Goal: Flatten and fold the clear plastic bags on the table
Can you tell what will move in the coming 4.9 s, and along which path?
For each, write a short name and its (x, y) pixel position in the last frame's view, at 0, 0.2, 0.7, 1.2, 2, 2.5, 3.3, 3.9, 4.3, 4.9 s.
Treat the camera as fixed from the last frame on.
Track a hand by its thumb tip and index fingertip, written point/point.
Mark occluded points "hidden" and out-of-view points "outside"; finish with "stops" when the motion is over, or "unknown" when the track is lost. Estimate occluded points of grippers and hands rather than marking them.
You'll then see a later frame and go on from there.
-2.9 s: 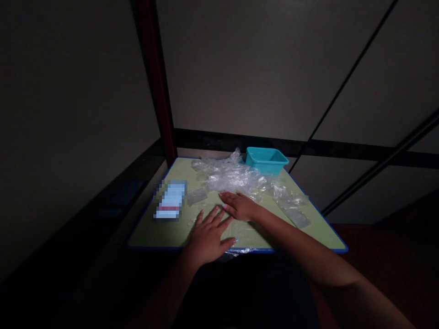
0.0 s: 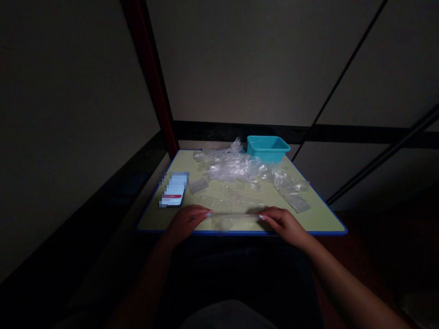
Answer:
flattened clear plastic bag: (234, 208) (234, 206) (233, 202) (232, 203) (223, 205) (224, 206) (234, 212) (235, 208) stops
left hand: (208, 214)/(213, 214) (212, 207)/(214, 213) (213, 196)/(213, 205) (214, 195)/(214, 197) (194, 216)/(195, 217) (198, 210)/(197, 212) (243, 211)/(241, 206) (243, 201)/(242, 202) (241, 198)/(242, 200) (242, 198)/(242, 200)
right hand: (261, 216)/(256, 219) (258, 208)/(258, 217) (253, 198)/(256, 209) (251, 199)/(253, 206) (251, 201)/(251, 206) (250, 202)/(250, 207) (259, 211)/(260, 209) (262, 204)/(261, 199) (262, 202)/(262, 199) (263, 202)/(260, 196)

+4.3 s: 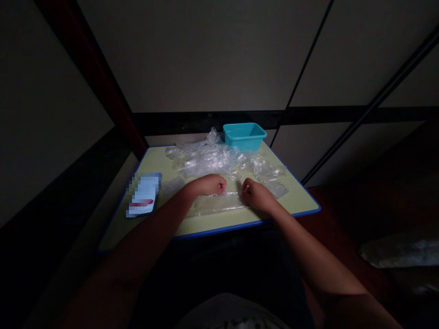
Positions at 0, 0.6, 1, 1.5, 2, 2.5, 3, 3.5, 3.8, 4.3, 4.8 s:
left hand: (221, 193)/(222, 195) (222, 192)/(223, 195) (224, 193)/(222, 195) (223, 193)/(222, 195) (223, 193)/(222, 194) (222, 193)/(223, 195) (224, 193)/(223, 194) (234, 196)/(234, 191) (240, 229)/(237, 205) (244, 233)/(244, 206) (242, 232)/(237, 206)
right hand: (243, 194)/(242, 191) (244, 193)/(241, 188) (244, 193)/(241, 189) (241, 214)/(236, 198) (223, 221)/(222, 203) (239, 222)/(241, 201) (236, 220)/(238, 199) (233, 223)/(239, 200) (232, 231)/(236, 201) (241, 228)/(238, 202) (243, 226)/(238, 200)

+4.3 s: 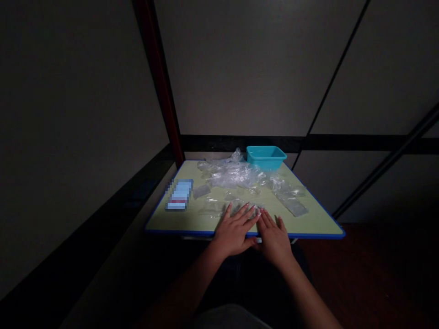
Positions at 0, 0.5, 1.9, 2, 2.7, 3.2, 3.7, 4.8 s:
left hand: (259, 240)/(261, 214) (257, 239)/(255, 215) (262, 255)/(251, 224) (274, 263)/(261, 226) (245, 236)/(234, 215) (214, 217)/(215, 212) (212, 210)/(213, 212) (278, 231)/(266, 208)
right hand: (257, 239)/(255, 213) (259, 237)/(256, 212) (263, 232)/(257, 210) (264, 230)/(257, 211) (259, 233)/(257, 209) (258, 234)/(258, 210) (259, 235)/(258, 210) (262, 231)/(253, 214)

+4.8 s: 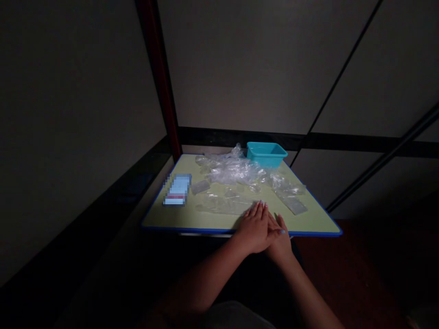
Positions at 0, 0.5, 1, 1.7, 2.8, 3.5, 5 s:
left hand: (278, 228)/(265, 205) (259, 228)/(243, 207) (229, 227)/(221, 208) (209, 223)/(201, 207) (209, 218)/(206, 203) (207, 213)/(206, 202) (206, 214)/(207, 205)
right hand: (260, 227)/(252, 210) (260, 229)/(256, 208) (258, 231)/(255, 207) (257, 232)/(256, 207) (216, 221)/(215, 202) (210, 214)/(209, 200) (211, 216)/(207, 203)

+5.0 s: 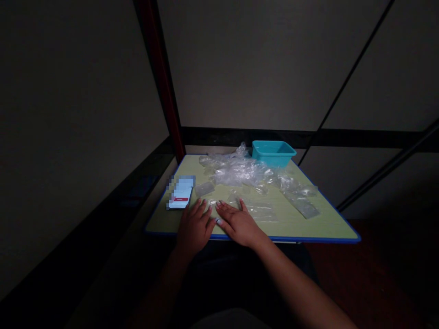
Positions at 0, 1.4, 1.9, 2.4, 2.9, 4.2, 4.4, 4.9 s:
left hand: (213, 219)/(213, 208) (219, 221)/(220, 207) (219, 222)/(220, 207) (221, 223)/(220, 208) (227, 216)/(228, 206) (225, 213)/(227, 204) (226, 213)/(227, 204) (231, 210)/(231, 199)
right hand: (217, 221)/(214, 207) (246, 215)/(245, 200) (262, 197)/(269, 184) (253, 228)/(257, 206) (252, 228)/(256, 207) unknown

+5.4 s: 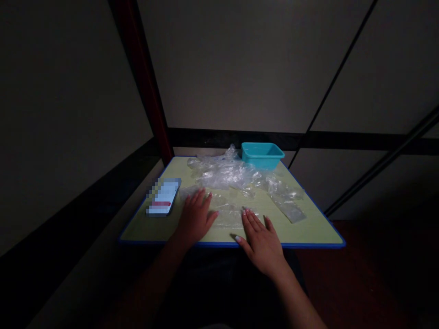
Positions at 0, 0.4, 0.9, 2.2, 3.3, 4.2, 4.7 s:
left hand: (217, 214)/(215, 197) (240, 230)/(240, 209) (229, 218)/(227, 200) (224, 221)/(226, 201) (214, 202)/(225, 193) (221, 205)/(227, 197) (220, 204)/(226, 197)
right hand: (236, 236)/(242, 213) (236, 236)/(242, 213) (234, 235)/(244, 212) (241, 228)/(246, 205) (225, 228)/(224, 206) (227, 228)/(231, 205) (227, 227)/(233, 205)

